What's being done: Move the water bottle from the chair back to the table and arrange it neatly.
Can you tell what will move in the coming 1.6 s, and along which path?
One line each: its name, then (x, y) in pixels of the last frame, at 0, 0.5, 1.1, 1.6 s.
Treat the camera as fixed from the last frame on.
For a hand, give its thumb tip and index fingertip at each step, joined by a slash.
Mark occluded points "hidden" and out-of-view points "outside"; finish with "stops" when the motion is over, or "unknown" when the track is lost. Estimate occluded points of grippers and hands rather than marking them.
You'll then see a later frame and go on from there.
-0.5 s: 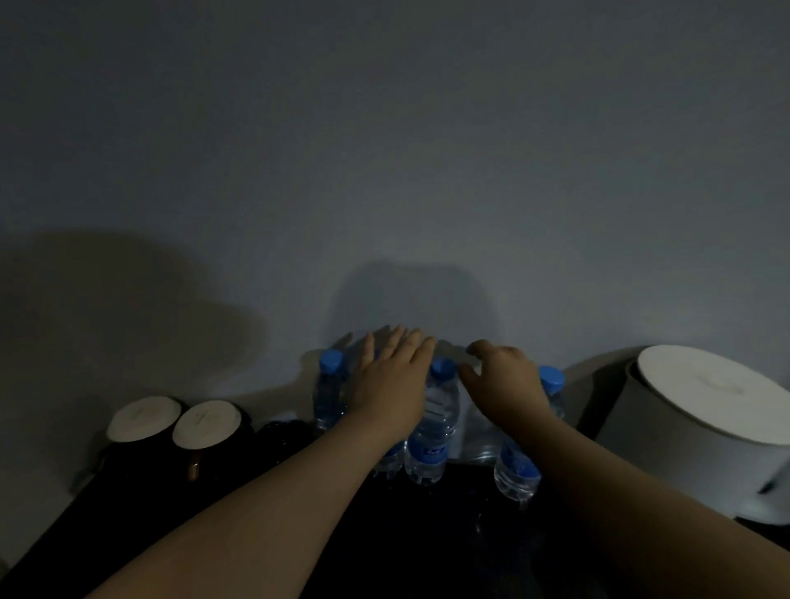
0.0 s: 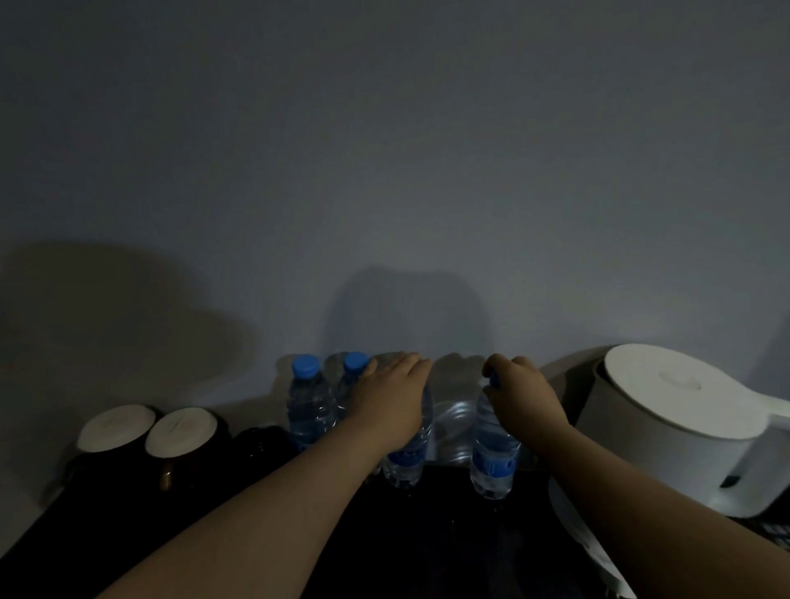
clear water bottle with blue cap and label: (496, 438) (471, 433) (448, 428) (450, 427)
right hand: (485, 378)/(486, 365) (453, 366)/(467, 357) (449, 370)/(451, 355) (447, 371)/(453, 357)

